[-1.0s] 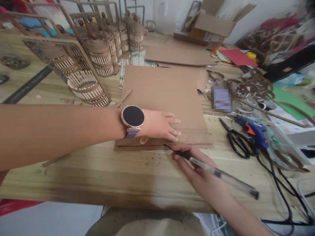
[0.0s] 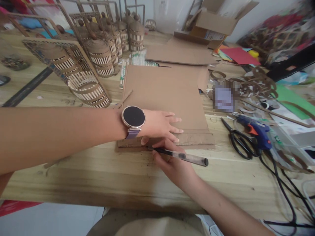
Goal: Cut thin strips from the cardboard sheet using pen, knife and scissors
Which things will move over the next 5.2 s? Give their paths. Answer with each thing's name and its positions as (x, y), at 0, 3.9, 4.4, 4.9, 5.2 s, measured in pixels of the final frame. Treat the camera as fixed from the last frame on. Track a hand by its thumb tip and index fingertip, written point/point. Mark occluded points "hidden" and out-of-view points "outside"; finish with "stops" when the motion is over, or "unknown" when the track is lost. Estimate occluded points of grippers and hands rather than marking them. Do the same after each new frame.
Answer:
black pen with clear barrel: (178, 155) (145, 157) (157, 156) (194, 154) (186, 150)
clear plastic ruler: (167, 140) (160, 141) (164, 140) (164, 139) (161, 137)
left hand: (144, 132)/(173, 145) (146, 145)/(126, 148) (138, 138)/(137, 146) (132, 135)/(152, 141) (122, 139)/(143, 138)
right hand: (156, 151)/(155, 152) (127, 151)/(124, 152) (136, 150)/(135, 152) (185, 145)/(180, 142) (176, 141)/(173, 140)

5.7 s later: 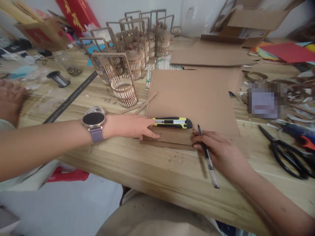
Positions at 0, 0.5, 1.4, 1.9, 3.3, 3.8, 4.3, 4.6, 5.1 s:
black pen with clear barrel: (208, 156) (206, 156) (170, 153) (169, 154) (194, 108) stops
yellow and black utility knife: (171, 122) (171, 122) (171, 122) (171, 122) (168, 122) (168, 106) (264, 127) (246, 133) (236, 138)
clear plastic ruler: (183, 138) (183, 138) (182, 140) (183, 141) (181, 135) (178, 134) (182, 129) (180, 127) (177, 123)
left hand: (141, 132)/(158, 137) (143, 133)/(156, 138) (144, 136)/(149, 142) (144, 136)/(147, 142) (151, 137)/(162, 136) (155, 136)/(164, 136) (175, 147)/(178, 141) (169, 138)/(178, 138) (176, 131)/(176, 130)
right hand: (196, 143)/(192, 144) (195, 144)/(191, 143) (150, 146)/(150, 145) (148, 145)/(147, 145) (172, 121)/(171, 118) (171, 110)/(169, 104) (265, 122)/(262, 117) (248, 131)/(242, 120) (238, 138)/(229, 125)

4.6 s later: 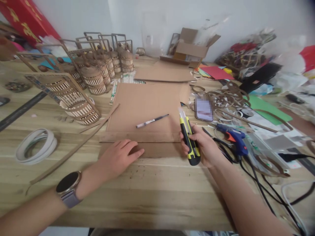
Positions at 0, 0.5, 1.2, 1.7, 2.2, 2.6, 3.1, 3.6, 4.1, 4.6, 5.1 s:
yellow and black utility knife: (188, 137) (182, 143) (185, 150) (176, 160) (167, 154) (165, 153) (171, 150) (177, 146) (182, 146) (181, 145) (185, 146)
clear plastic ruler: (144, 138) (141, 133) (139, 134) (132, 134) stops
left hand: (131, 152)/(141, 150) (136, 144)/(138, 142) (135, 142)/(137, 140) (136, 143)/(137, 127) (137, 142)/(138, 127) (138, 142)/(138, 128) (138, 142)/(139, 129) stops
right hand: (186, 136)/(185, 127) (181, 143)/(176, 132) (179, 143)/(178, 143) (163, 150)/(167, 158) (153, 151)/(157, 152) (151, 149)/(155, 151) unknown

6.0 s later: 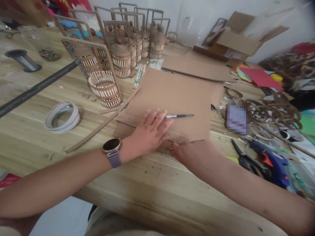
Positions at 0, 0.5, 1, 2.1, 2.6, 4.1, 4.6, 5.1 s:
yellow and black utility knife: (213, 157) hidden hidden (232, 165) (241, 169) (260, 177) hidden hidden

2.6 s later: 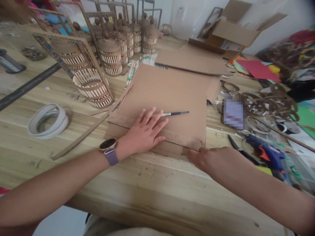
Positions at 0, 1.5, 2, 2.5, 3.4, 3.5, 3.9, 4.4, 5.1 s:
yellow and black utility knife: (238, 165) (257, 172) hidden hidden (180, 152) (180, 152) (179, 152) (195, 154) (218, 158)
left hand: (164, 138)/(166, 119) (163, 138)/(166, 120) (163, 137)/(166, 120) (162, 136)/(167, 121) (158, 123)/(162, 112) (158, 124)/(162, 112) (159, 123)/(163, 112) (161, 132)/(164, 116) (160, 132)/(164, 117)
right hand: (208, 159)/(190, 156) (224, 162)/(206, 158) unknown

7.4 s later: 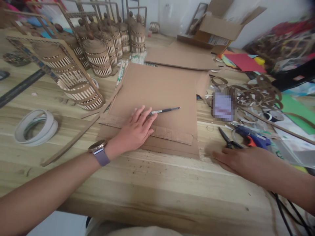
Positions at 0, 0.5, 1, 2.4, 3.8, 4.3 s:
yellow and black utility knife: hidden (179, 149) hidden hidden (208, 165) (213, 156)
brown cardboard sheet: (157, 105) (157, 105) (157, 105) (157, 105) (158, 105) (164, 104)
left hand: (152, 129)/(155, 115) (148, 122)/(152, 110) (148, 123)/(153, 110) (147, 126)/(154, 113) (148, 124)/(154, 111) (130, 125)/(134, 112)

